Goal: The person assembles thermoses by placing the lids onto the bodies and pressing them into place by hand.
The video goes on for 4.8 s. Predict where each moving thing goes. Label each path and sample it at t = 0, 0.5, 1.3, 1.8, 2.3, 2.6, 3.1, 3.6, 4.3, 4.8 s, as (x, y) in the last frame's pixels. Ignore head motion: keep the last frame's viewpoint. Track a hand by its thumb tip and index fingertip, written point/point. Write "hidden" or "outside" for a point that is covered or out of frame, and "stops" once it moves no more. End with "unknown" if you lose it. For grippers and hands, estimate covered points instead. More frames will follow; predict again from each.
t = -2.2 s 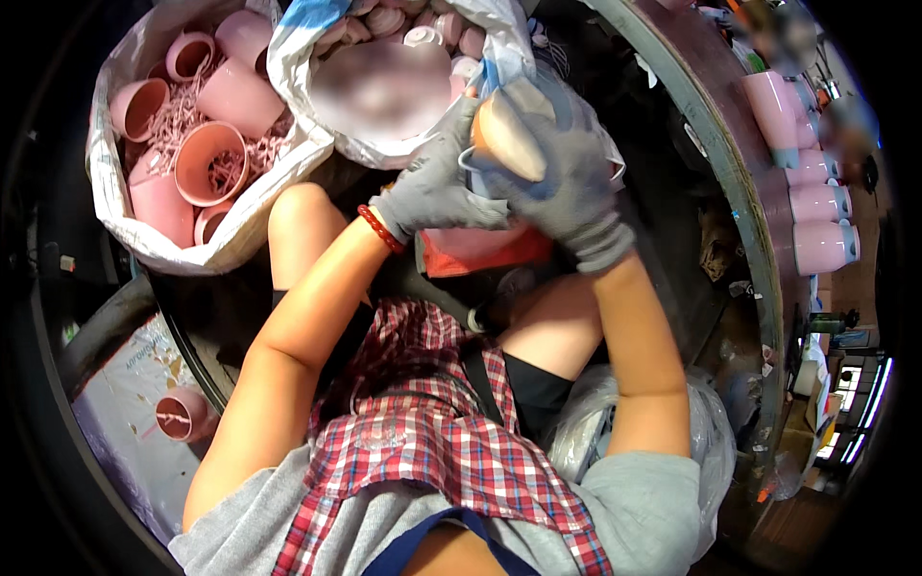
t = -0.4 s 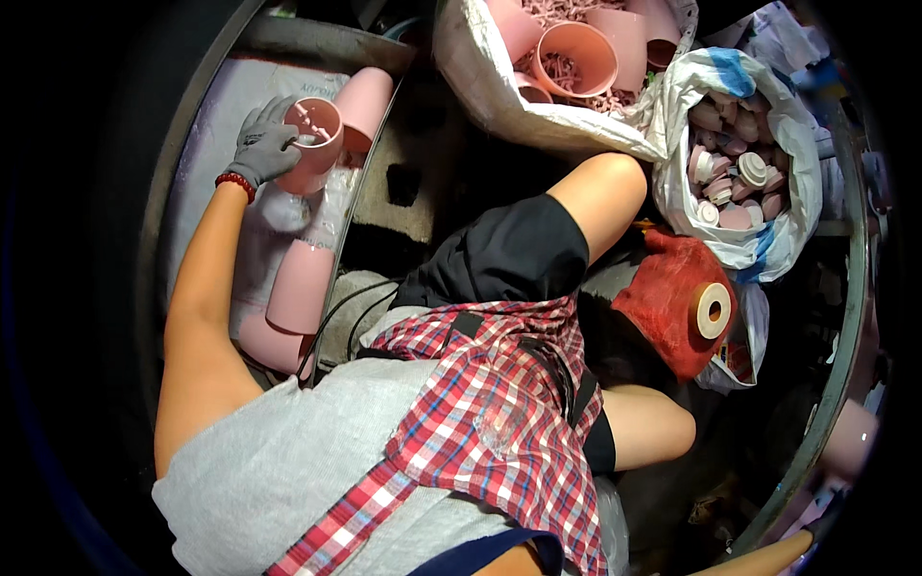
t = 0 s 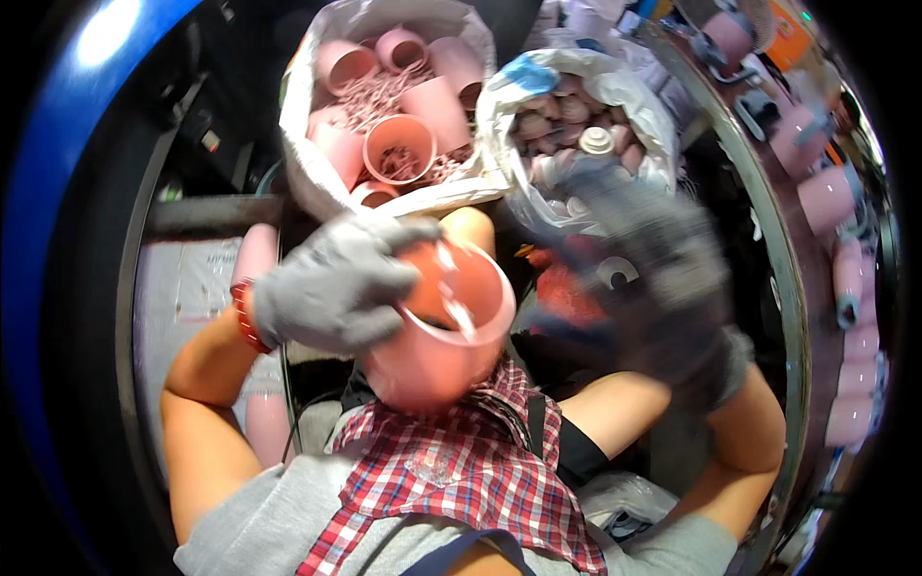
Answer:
pink thermos body: (436, 328) (478, 392) (525, 359) (509, 389) (495, 360) (506, 359) (542, 389) (511, 392) (512, 418) (513, 418)
gray lid with spout and handle: hidden hidden hidden hidden hidden outside (670, 407) (593, 343) (583, 353) (583, 352)
pink plastic scrap strip: (452, 288) (505, 406) hidden hidden hidden hidden hidden hidden hidden hidden
left hand: (393, 306)/(397, 290) (409, 398)/(420, 379) (488, 320)/(491, 308) (559, 314)/(574, 287) (535, 280)/(549, 287) (521, 288)/(544, 293) (534, 391)/(581, 317) (500, 407)/(552, 312) (496, 427)/(551, 334) (493, 425)/(553, 337)
right hand: (601, 305)/(628, 285) (560, 420)/(565, 404) (683, 224)/(700, 196) (616, 534)/(637, 535) (582, 570)/outside outside (684, 449)/(708, 362) (577, 390)/(613, 291) (565, 388)/(601, 312) (566, 395)/(602, 311)

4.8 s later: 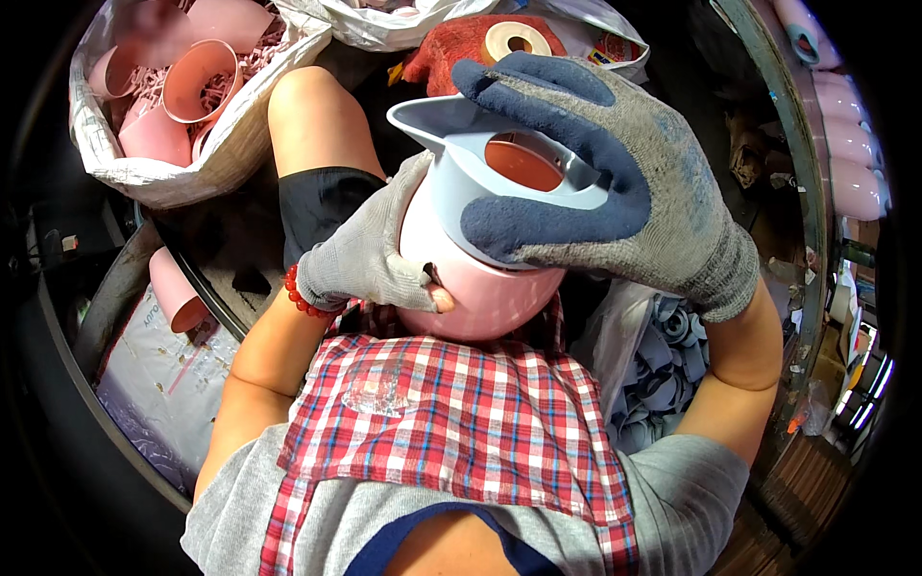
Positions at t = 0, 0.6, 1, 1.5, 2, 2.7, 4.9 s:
tape roll: (517, 43) (517, 43) (517, 43) (517, 43) (507, 47) hidden (541, 73)
pink thermos body: (478, 278) (473, 287) (472, 286) (483, 278) (481, 218) (510, 74) hidden
gray lid with spout and handle: (501, 170) (490, 195) (473, 181) (477, 173) (450, 106) (542, 9) hidden
left hand: (446, 318)/(465, 157) (444, 308)/(466, 163) (468, 242)/(465, 131) (480, 225)/(494, 144) (461, 181)/(426, 44) (537, 66)/outside (261, 384)/(247, 400)
right hand: (512, 245)/(496, 92) (493, 236)/(478, 119) (468, 188)/(435, 133) (481, 181)/(445, 131) (486, 61)/(518, 8) unknown

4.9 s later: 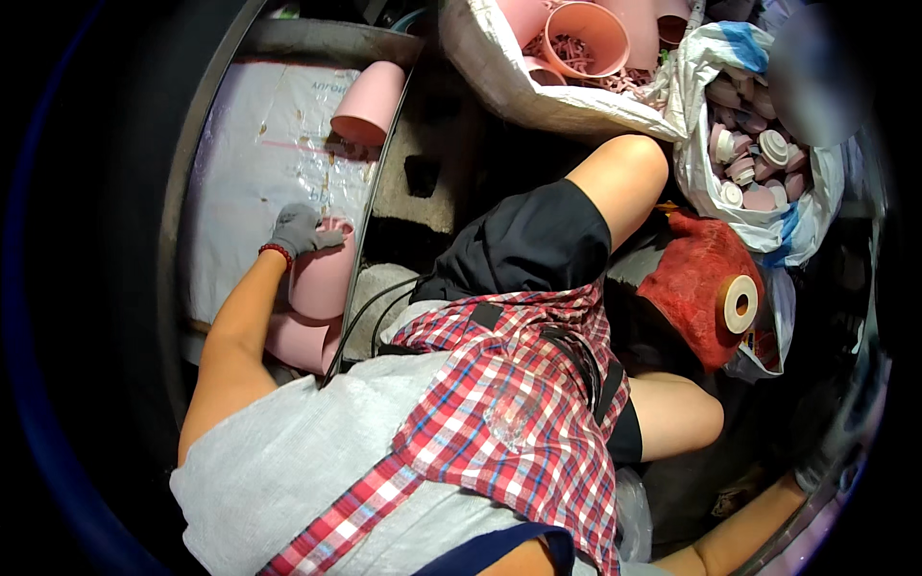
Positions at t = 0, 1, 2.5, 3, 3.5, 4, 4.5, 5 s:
pink thermos body: (323, 271) (644, 250) (661, 400) (645, 374) (649, 363) (628, 367) (630, 370) (614, 371)
gray lid with spout and handle: hidden hidden outside (719, 368) (746, 368) (717, 346) (712, 351) (696, 348)
left hand: (343, 240)/(315, 234) (626, 125)/(598, 149) (616, 376)/(709, 346) (608, 385)/(696, 292) (607, 376)/(693, 297) (597, 392)/(671, 289) (591, 395)/(681, 293) (571, 392)/(662, 291)
right hand: (851, 354)/(867, 317) (831, 299)/(855, 281) outside (760, 379)/(776, 339) (728, 407)/(768, 352) (684, 391)/(737, 344) (678, 409)/(739, 362) (670, 405)/(712, 374)

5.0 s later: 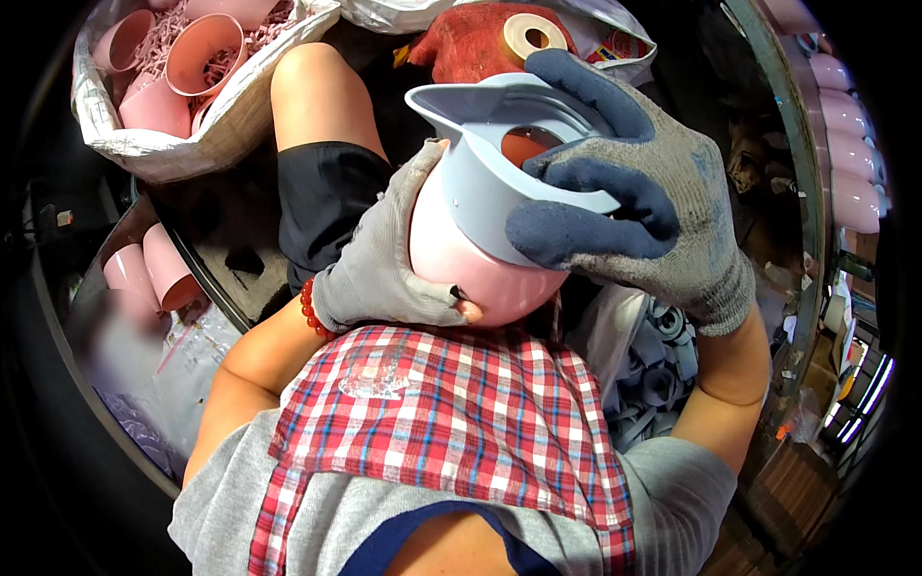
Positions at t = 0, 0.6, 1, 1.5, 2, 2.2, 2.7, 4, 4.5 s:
tape roll: (534, 37) (534, 37) (534, 37) (534, 37) (534, 37) (534, 37) (523, 40) outside (635, 22)
pink thermos body: (483, 262) (483, 263) (481, 260) (488, 253) (494, 261) (496, 262) (486, 203) (514, 63) (498, 82)
gray lid with spout and handle: (511, 166) (483, 162) (471, 151) (459, 157) (464, 154) (484, 150) (453, 85) (549, 8) outside
left hand: (467, 324)/(444, 145) (461, 272)/(474, 131) (424, 196)/(441, 114) (408, 176)/(446, 121) (453, 187)/(479, 129) (498, 192)/(514, 109) (464, 158)/(451, 49) (548, 46)/outside outside
right hand: (554, 244)/(563, 163) (504, 183)/(445, 129) (460, 167)/(473, 114) (407, 143)/(468, 99) (451, 156)/(479, 124) (501, 143)/(476, 119) (492, 58)/(523, 8) outside (628, 11)/(646, 1)

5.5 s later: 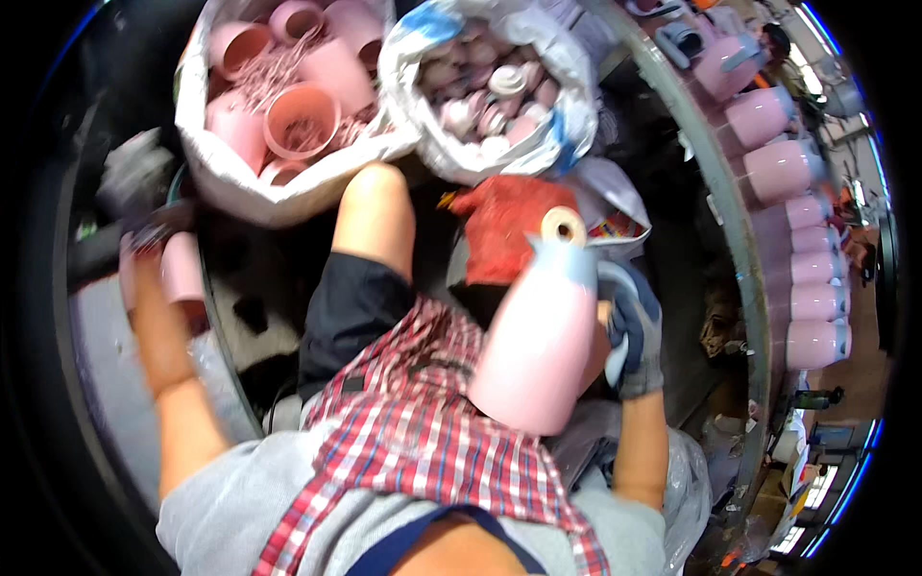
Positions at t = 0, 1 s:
pink thermos body: (533, 353) (764, 191)
gray lid with spout and handle: (565, 262) (815, 176)
left hand: (260, 161)/(260, 147) (148, 293)/(142, 273)
right hand: (620, 284)/(609, 254) (812, 189)/(827, 188)

